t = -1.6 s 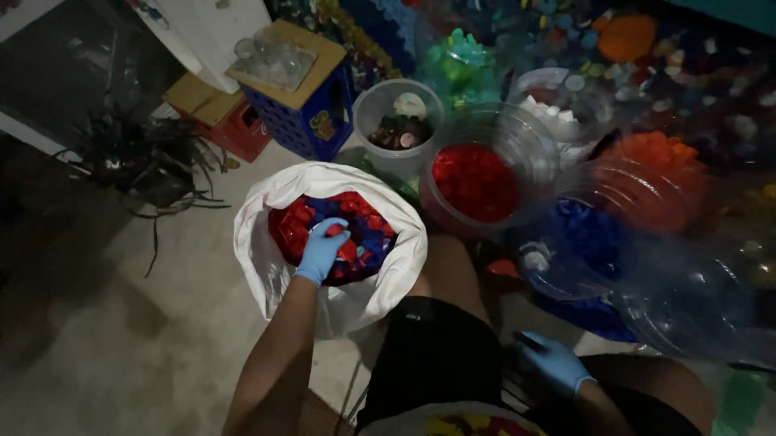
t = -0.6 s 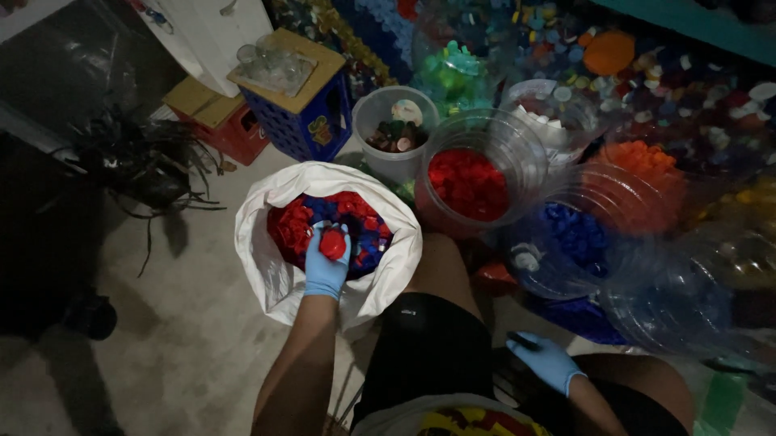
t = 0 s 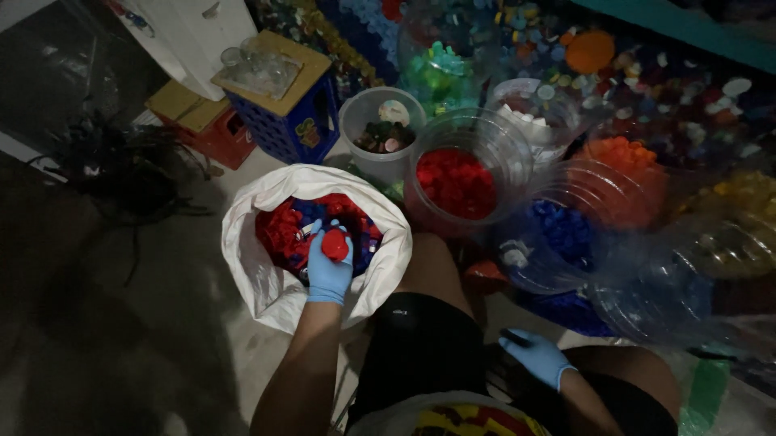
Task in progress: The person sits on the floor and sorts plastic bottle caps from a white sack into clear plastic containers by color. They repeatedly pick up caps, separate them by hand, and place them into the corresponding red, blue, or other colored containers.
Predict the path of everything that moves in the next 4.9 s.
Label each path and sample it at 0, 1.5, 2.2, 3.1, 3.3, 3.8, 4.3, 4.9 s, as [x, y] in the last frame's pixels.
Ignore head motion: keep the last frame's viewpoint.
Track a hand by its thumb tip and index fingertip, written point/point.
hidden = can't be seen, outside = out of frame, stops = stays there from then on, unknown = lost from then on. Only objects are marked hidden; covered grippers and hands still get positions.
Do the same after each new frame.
handful of red and blue bottle caps: [335, 245] [542, 306] [533, 308] [472, 276] [474, 274] [502, 277] [550, 311] [520, 292]
red bottle cap: hidden hidden [585, 308] [497, 157] hidden hidden hidden hidden
left hand: [323, 234]/[318, 222] [524, 284]/[546, 272] [520, 279]/[541, 268] [464, 260]/[472, 245] [465, 255]/[473, 240] [508, 234]/[509, 233] [571, 258]/[557, 265] [532, 265]/[531, 248]
right hand: [503, 343]/[503, 335] [549, 331]/[584, 304] [619, 322]/[606, 284] [511, 160]/[516, 147] [511, 161]/[515, 151] [526, 275]/[527, 251] [554, 312]/[558, 292] [549, 226]/[551, 230]

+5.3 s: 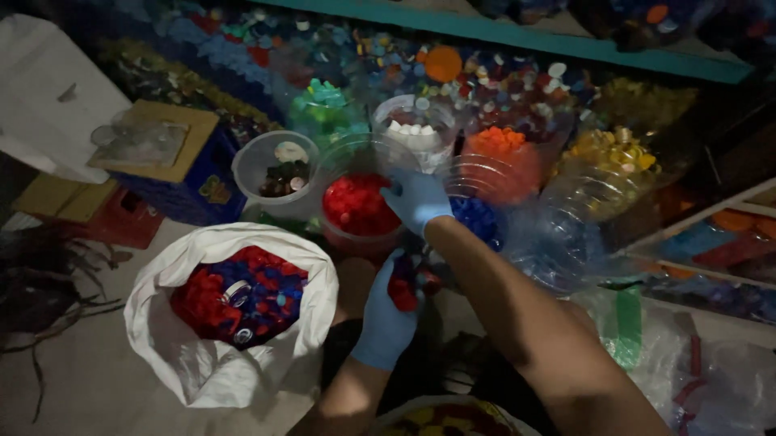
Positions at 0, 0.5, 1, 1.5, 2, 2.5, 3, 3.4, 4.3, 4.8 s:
handful of red and blue bottle caps: [404, 285] [402, 276] [408, 272] [404, 271] [402, 272] [394, 271] [382, 270] [370, 267] [384, 257] [384, 264]
left hand: [401, 252]/[409, 248] [386, 241]/[399, 244] [394, 227]/[401, 235] [391, 233]/[401, 236] [388, 233]/[398, 234] [374, 235]/[388, 232] [374, 242]/[387, 234] [349, 246]/[360, 235] [366, 231]/[376, 222] [370, 236]/[379, 229]
right hand: [385, 194]/[392, 192] [401, 301]/[402, 278] [410, 297]/[421, 268] [409, 292]/[416, 269] [406, 299]/[412, 271] [401, 295]/[407, 268] [397, 207]/[408, 211] [391, 197]/[398, 200] [390, 278]/[394, 251] [393, 273]/[390, 248]

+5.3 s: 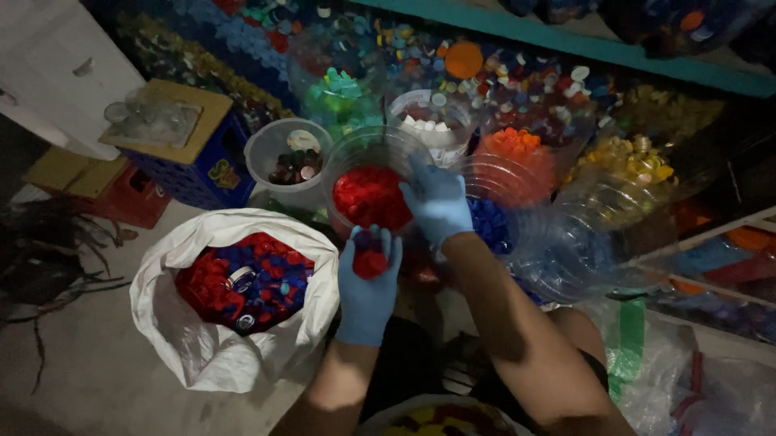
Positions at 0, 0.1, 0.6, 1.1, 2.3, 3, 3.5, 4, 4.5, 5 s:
handful of red and blue bottle caps: [370, 256] [368, 256] [381, 258] [385, 263] [380, 266] [376, 258] [376, 258] [382, 260] [376, 260] [371, 259]
left hand: [348, 242]/[357, 228] [346, 240]/[355, 227] [362, 233]/[371, 219] [369, 238]/[380, 225] [363, 239]/[379, 227] [356, 240]/[366, 225] [355, 242]/[366, 228] [363, 244]/[375, 231] [357, 242]/[367, 230] [347, 243]/[357, 234]
right hand: [402, 191]/[407, 166] [407, 185]/[409, 165] [393, 284]/[391, 247] [395, 279]/[393, 253] [387, 290]/[374, 265] [399, 209]/[399, 205] [387, 247]/[399, 250] [384, 282]/[394, 257] [390, 287]/[401, 255] [404, 201]/[421, 180]

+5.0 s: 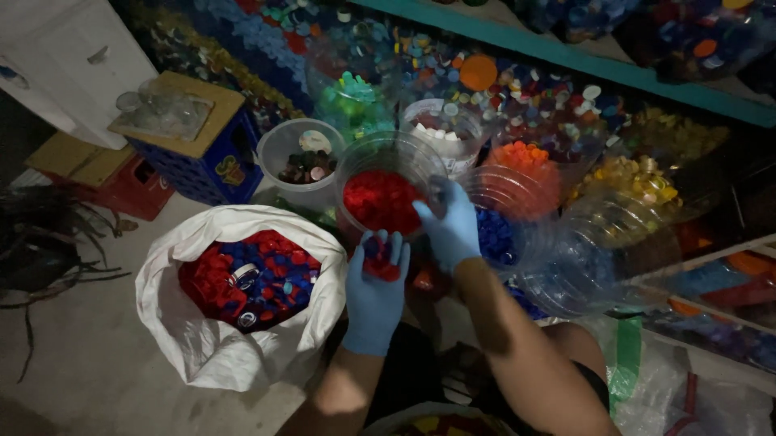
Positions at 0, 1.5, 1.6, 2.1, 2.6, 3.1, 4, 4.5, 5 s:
handful of red and blue bottle caps: [381, 260] [372, 257] [371, 257] [386, 264] hidden hidden [407, 273] [394, 265] [392, 265]
red bottle cap: hidden [410, 224] [406, 206] hidden hidden hidden hidden hidden hidden
left hand: [359, 244]/[369, 235] [354, 243]/[364, 233] [355, 243]/[365, 233] [376, 250]/[385, 237] [414, 285]/[410, 273] [412, 284]/[413, 271] [394, 267]/[404, 248] [381, 242]/[393, 233] [377, 251]/[387, 240]
right hand: [416, 205]/[433, 186] [407, 236]/[414, 212] [405, 216]/[416, 199] [393, 245]/[388, 227] [368, 268]/[394, 253] [382, 263]/[404, 266] [395, 190]/[396, 174] [401, 208]/[401, 190] [409, 202]/[416, 185]

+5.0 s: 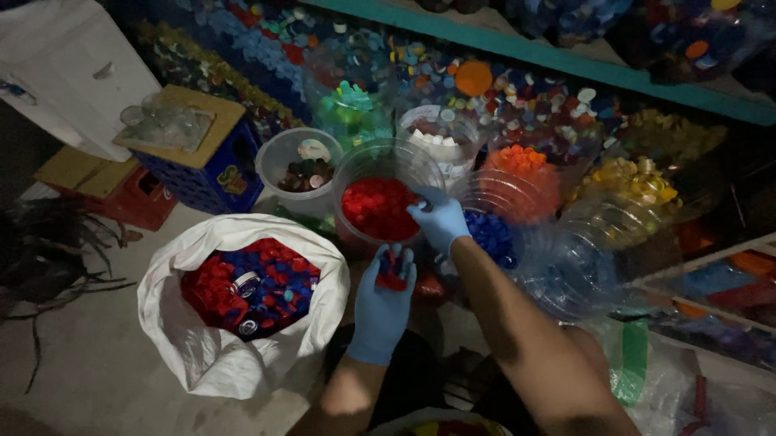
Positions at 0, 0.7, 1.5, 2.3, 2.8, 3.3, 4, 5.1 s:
handful of red and blue bottle caps: [390, 272] [392, 276] [391, 279] [389, 278] [386, 276] [376, 279] [393, 279] [377, 278]
red bottle cap: hidden hidden hidden [415, 294] [422, 283] [415, 211] hidden hidden
left hand: [375, 258]/[386, 247] [394, 265]/[400, 246] [366, 252]/[384, 247] [374, 257]/[388, 243] [372, 263]/[380, 246] [364, 270]/[374, 255] [378, 262]/[392, 246] [366, 272]/[374, 257]
right hand: [407, 210]/[414, 193] [399, 263]/[393, 243] [401, 212]/[403, 203] [391, 300]/[404, 273] [403, 280]/[405, 275] [403, 211]/[411, 207] [398, 293]/[412, 281] [410, 204]/[414, 194]

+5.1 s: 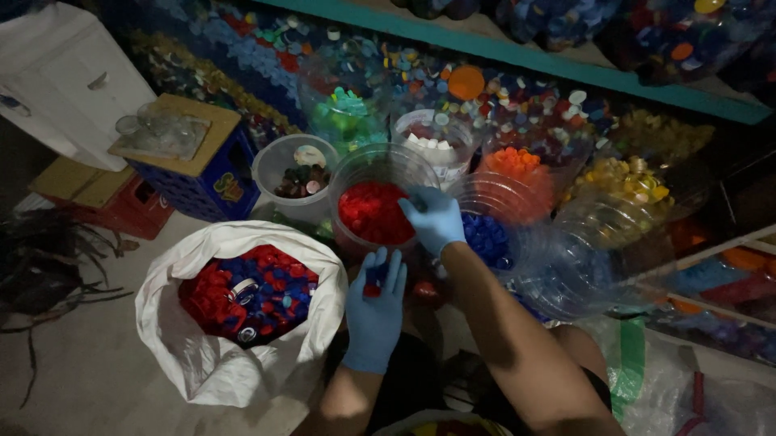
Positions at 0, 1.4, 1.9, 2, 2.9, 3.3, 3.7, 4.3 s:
handful of red and blue bottle caps: [375, 280] [379, 273] [376, 276] [379, 273] [393, 286] [392, 293] [430, 311] [470, 324]
blue bottle cap: hidden hidden hidden hidden [419, 285] [482, 264] hidden hidden
left hand: [364, 274]/[371, 259] [368, 262]/[378, 247] [365, 276]/[373, 258] [389, 276]/[387, 252] [391, 271]/[406, 257] [389, 287]/[397, 270] [428, 297]/[442, 289] [462, 312]/[484, 307]
right hand: [407, 206]/[411, 196] [405, 265]/[411, 241] [407, 227]/[408, 201] [404, 245]/[404, 223] [407, 290]/[410, 273] [463, 271]/[473, 244] [519, 237]/[532, 217] [479, 343]/[482, 312]

